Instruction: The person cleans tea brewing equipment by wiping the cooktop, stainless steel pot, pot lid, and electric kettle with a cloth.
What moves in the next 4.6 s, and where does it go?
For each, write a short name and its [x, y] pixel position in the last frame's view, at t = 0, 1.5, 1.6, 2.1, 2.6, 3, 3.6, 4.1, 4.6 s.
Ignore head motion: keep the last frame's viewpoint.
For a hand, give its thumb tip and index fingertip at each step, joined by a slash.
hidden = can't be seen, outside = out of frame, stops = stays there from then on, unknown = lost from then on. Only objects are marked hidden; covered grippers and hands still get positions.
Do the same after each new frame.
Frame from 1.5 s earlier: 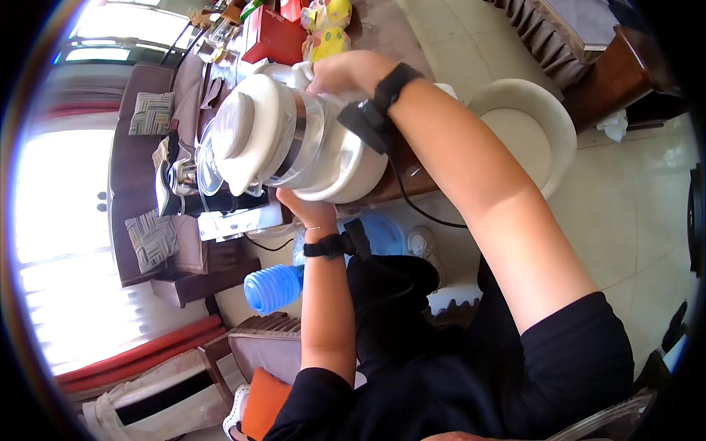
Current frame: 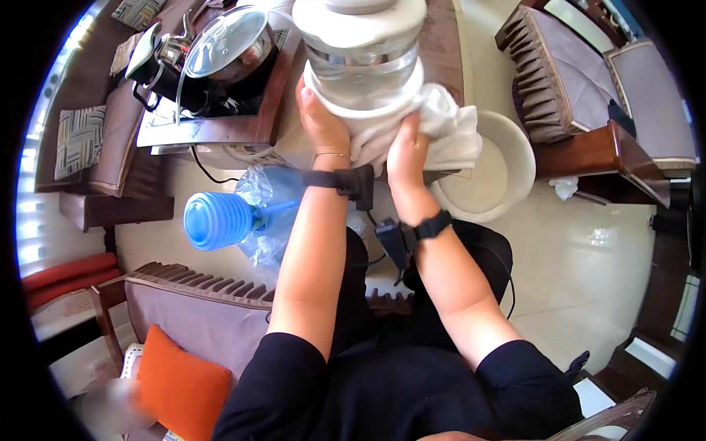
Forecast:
white and glass electric kettle with base: [362, 61] [334, 80] [334, 89] [383, 33] [346, 58] [386, 53] [367, 62] [358, 65] [353, 63]
white cloth: [439, 130] [295, 55] [286, 59] [359, 40] [296, 171] [472, 124] [423, 128] [425, 142] [490, 111]
left hand: [301, 90]/[313, 68] [376, 116]/[316, 100] [380, 116]/[318, 100] [392, 126]/[356, 102] [376, 112]/[310, 94] [366, 112]/[315, 92] [308, 76]/[316, 55] [295, 66]/[309, 56] [254, 76]/[259, 55]
right hand: [413, 108]/[396, 108] [310, 100]/[306, 79] [306, 83]/[303, 70] [319, 94]/[319, 73] [293, 186]/[294, 153] [487, 49]/[463, 53] [431, 77]/[426, 79] [405, 121]/[411, 115] [501, 114]/[489, 94]

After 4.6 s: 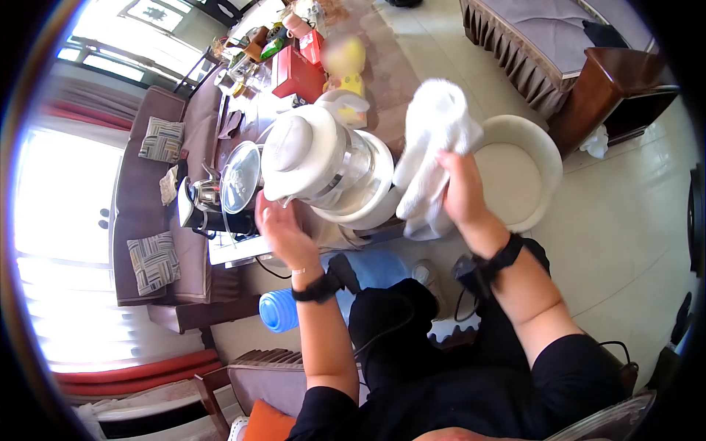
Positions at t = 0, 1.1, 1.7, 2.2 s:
white and glass electric kettle with base: [329, 165] [345, 159] stops
white cloth: [431, 154] [416, 174] [415, 177] [410, 142]
left hand: [265, 210]/[263, 191] [318, 139]/[300, 109] stops
right hand: [441, 152]/[425, 140] [381, 121]/[380, 107] [309, 96]/[303, 97] [378, 60]/[368, 83]

